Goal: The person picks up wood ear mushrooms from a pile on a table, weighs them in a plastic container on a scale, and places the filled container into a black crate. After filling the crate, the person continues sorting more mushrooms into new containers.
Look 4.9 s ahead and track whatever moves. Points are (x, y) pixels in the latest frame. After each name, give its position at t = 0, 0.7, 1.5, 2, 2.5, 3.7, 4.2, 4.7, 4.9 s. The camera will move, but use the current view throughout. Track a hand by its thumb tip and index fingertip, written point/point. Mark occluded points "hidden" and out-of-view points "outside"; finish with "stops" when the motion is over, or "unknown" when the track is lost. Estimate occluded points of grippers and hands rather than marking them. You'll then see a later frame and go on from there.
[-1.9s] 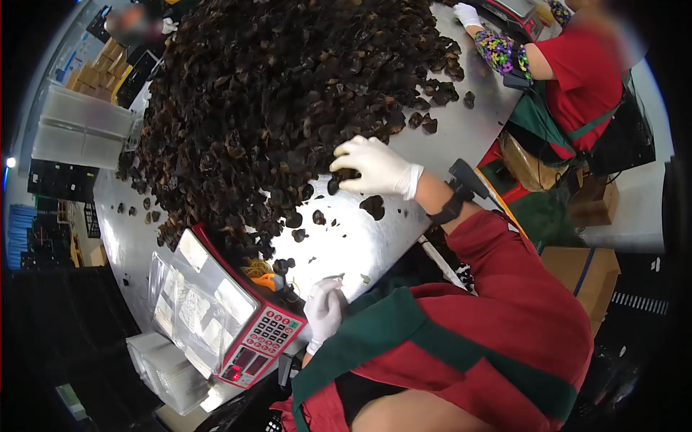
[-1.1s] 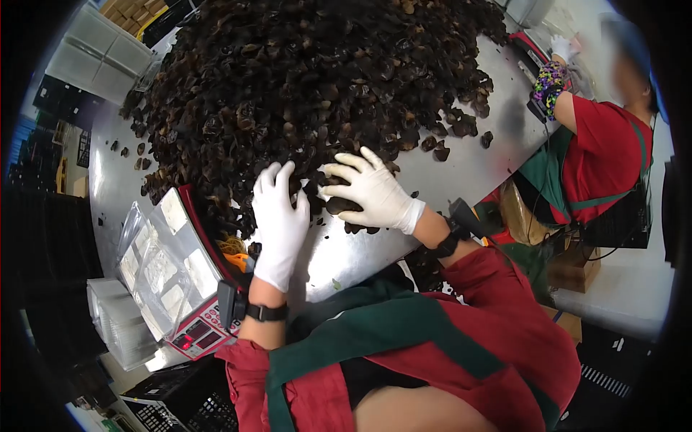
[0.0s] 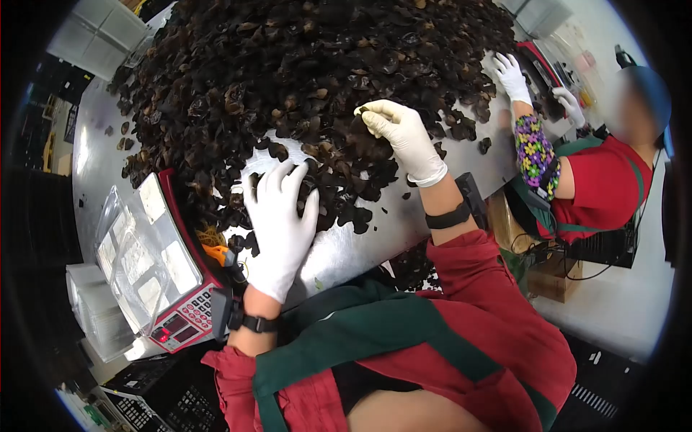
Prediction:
light brown wood ear mushroom: hidden (347, 178) (344, 232) (368, 210) hidden hidden hidden hidden hidden
small wood ear mushroom piece: hidden hidden hidden hidden hidden hidden (309, 136) (313, 195) (407, 213)
left hand: (311, 193)/(304, 167) (308, 196)/(311, 184) (340, 239)/(339, 237) (361, 277)/(350, 278) (340, 241)/(344, 224) (312, 233)/(312, 235) (346, 253)/(347, 250) (307, 223)/(290, 190) (317, 225)/(308, 189)
right hand: (361, 116)/(357, 111) (338, 189)/(346, 177) (353, 237)/(354, 230) (361, 219)/(362, 206) (340, 161)/(336, 152) (325, 192)/(321, 187) (311, 139)/(306, 141) (317, 198)/(314, 198) (412, 214)/(407, 210)

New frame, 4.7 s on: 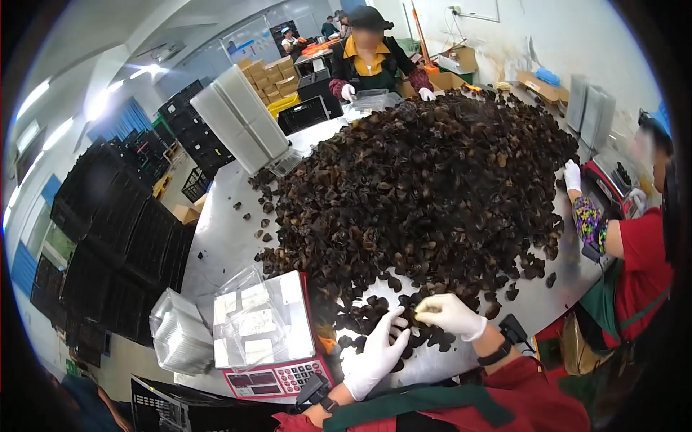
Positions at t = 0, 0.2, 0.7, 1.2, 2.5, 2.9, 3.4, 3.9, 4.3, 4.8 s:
small wood ear mushroom piece: (416, 315) (478, 334) hidden hidden hidden hidden hidden hidden hidden hidden
brown wood ear mushroom: hidden hidden hidden hidden hidden hidden (380, 345) (390, 350) (484, 349) hidden
left hand: (407, 333)/(401, 309) (414, 336)/(414, 310) (404, 338)/(410, 321) (398, 344)/(400, 338) (366, 353)/(367, 344) (379, 350)/(379, 337) (381, 349)/(377, 343) (392, 352)/(387, 348) (400, 345)/(405, 334) (403, 298)/(412, 288)
right hand: (418, 317)/(416, 317) (481, 335)/(478, 332) (451, 302)/(447, 297) (427, 297)/(427, 293) (400, 311)/(408, 309) (373, 252)/(365, 228) (417, 313)/(407, 301) (395, 359)/(390, 343) (481, 354)/(482, 346) (428, 261)/(425, 236)

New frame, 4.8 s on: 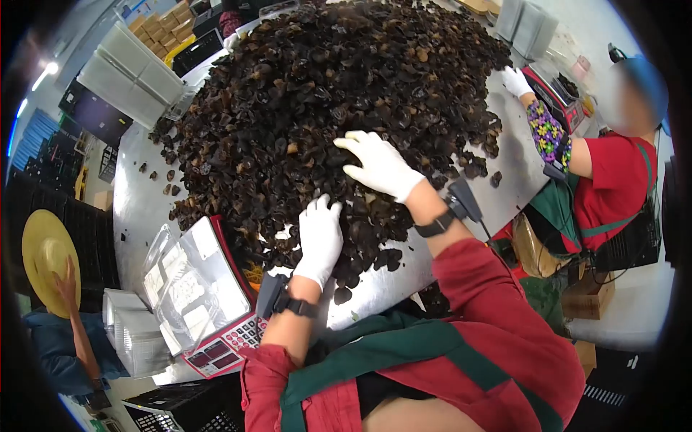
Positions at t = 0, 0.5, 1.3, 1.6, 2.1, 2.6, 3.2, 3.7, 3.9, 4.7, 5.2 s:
dark wood ear mushroom: hidden hidden hidden hidden hidden hidden hidden (365, 187) (450, 204) hidden hidden
left hand: (330, 218)/(338, 204) (317, 247)/(317, 240) (312, 270)/(314, 260) (305, 273)/(307, 262) (318, 246)/(321, 232) (257, 250)/(248, 208) (270, 278)/(268, 262) (304, 261)/(300, 240) (307, 251)/(311, 234) (331, 237)/(333, 220) (348, 239)/(347, 228)
right hand: (349, 170)/(340, 141) (347, 226)/(324, 203) (260, 259)/(266, 234) (247, 96)/(261, 91) (335, 160)/(330, 154) (402, 189)/(392, 179) (348, 218)/(338, 207) (365, 191)/(361, 190) (452, 198)/(442, 200) (354, 200)/(346, 183) (385, 216)/(376, 195)

